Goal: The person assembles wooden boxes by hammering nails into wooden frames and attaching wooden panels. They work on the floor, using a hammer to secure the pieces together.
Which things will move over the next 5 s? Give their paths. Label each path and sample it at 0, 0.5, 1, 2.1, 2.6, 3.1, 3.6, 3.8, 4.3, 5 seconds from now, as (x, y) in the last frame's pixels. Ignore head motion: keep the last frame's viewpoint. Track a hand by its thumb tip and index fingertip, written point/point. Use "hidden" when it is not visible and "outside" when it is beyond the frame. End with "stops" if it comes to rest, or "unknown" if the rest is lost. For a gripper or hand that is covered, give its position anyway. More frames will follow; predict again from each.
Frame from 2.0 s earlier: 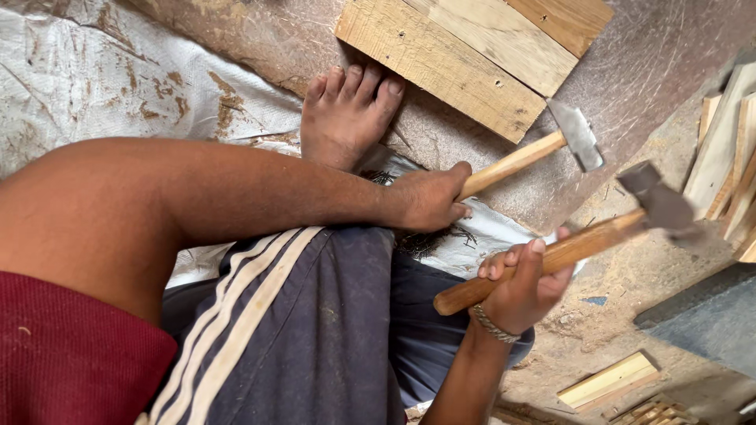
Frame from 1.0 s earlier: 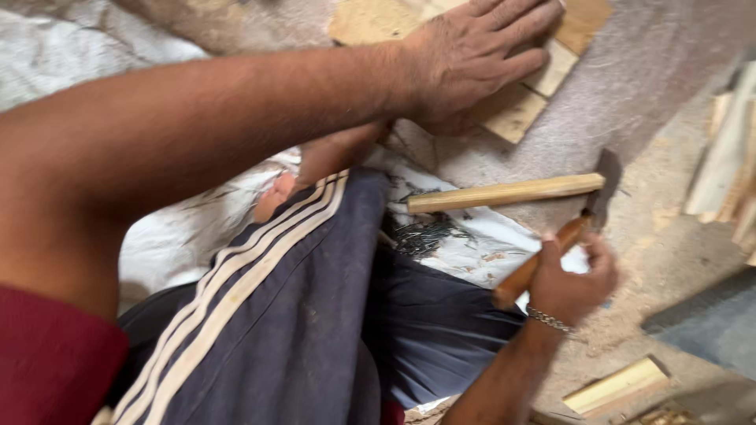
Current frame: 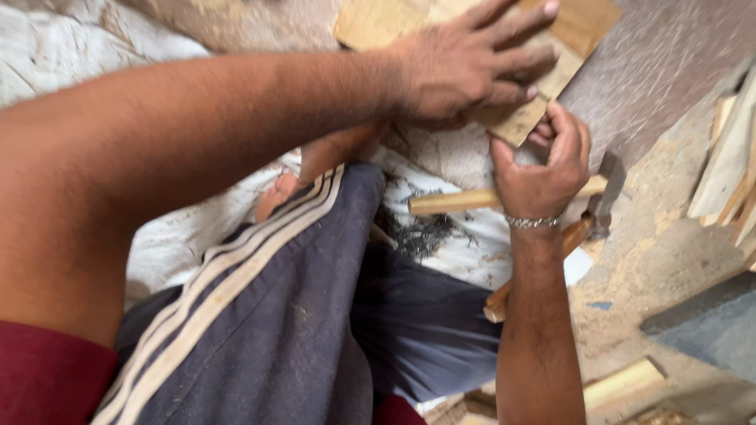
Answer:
cross-peen hammer with pale wooden handle: (490, 197) (490, 197) (531, 197) (517, 172) (517, 163) stops
ball-peen hammer with brown wooden handle: (571, 240) (571, 240) (571, 240) (571, 240) (571, 240) (571, 240) (545, 260) (598, 285) (609, 217) (606, 217)
left hand: (463, 122)/(524, 98) (456, 128)/(530, 95) (456, 121)/(517, 96) (462, 139)/(504, 93) (530, 185)/(496, 159) (532, 175)/(493, 192) (536, 174)/(501, 193) stops
right hand: (498, 129)/(547, 101) (509, 154)/(571, 120) (513, 192)/(555, 199) (492, 182)/(528, 166) (485, 176)/(519, 164) (507, 232)/(543, 224) (529, 254)/(528, 255) (544, 282)/(555, 280) (536, 260)/(595, 248) (528, 255)/(585, 246)

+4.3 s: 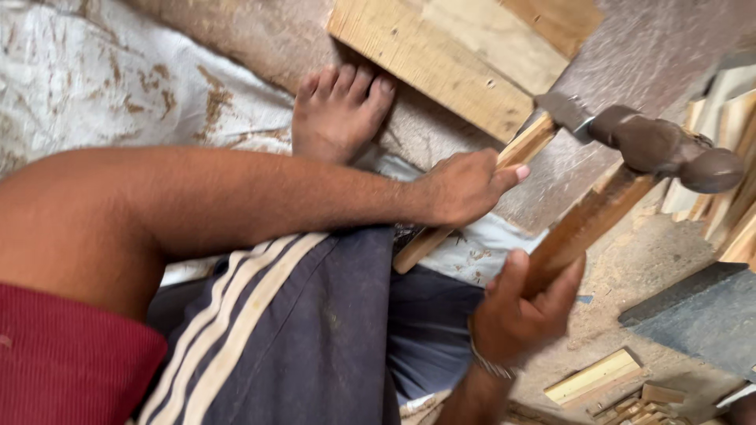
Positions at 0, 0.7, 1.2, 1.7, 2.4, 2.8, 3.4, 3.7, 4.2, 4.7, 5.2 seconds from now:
cross-peen hammer with pale wooden handle: (509, 157) (509, 157) (507, 156) (498, 160) (593, 240) (566, 229) (566, 229) (556, 236) (614, 266) (586, 261) (586, 261)
ball-peen hammer with brown wooden handle: (602, 209) (596, 210) (604, 229) (549, 262) (515, 246) stops
wooden box of planks: (465, 50) (465, 50) (465, 50) (465, 50) (465, 50) (472, 55) (460, 27) stops
left hand: (527, 170)/(488, 186) (528, 168)/(489, 189) (521, 170)/(484, 184) (487, 189)/(481, 163) (560, 146)/(553, 118) (376, 105)/(380, 83) (397, 140)/(385, 76) (363, 144)/(376, 79) (376, 98)/(357, 88) (488, 146)/(492, 143) (525, 68)/(530, 66)
right hand: (525, 255)/(581, 242) (518, 250)/(571, 240) (518, 256)/(552, 242) (551, 270)/(543, 249) (530, 259)/(570, 281) (479, 157)/(536, 128) (511, 151)/(548, 145) (508, 249)/(562, 251) (560, 267)/(581, 270) (543, 271)/(582, 279) (494, 237)/(519, 249)

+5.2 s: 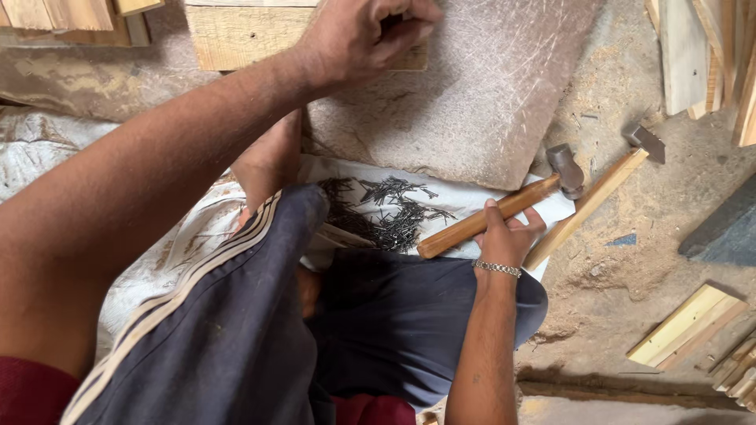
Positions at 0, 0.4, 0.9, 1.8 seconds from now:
ball-peen hammer with brown wooden handle: (504, 209) (504, 209) (504, 209) (528, 218)
left hand: (426, 28)/(429, 25) (425, 28)/(428, 20) (435, 30)/(432, 23) (433, 32)/(445, 21)
right hand: (491, 205)/(528, 209) (466, 151)/(488, 136) (437, 115)/(474, 84) (496, 223)/(502, 215)

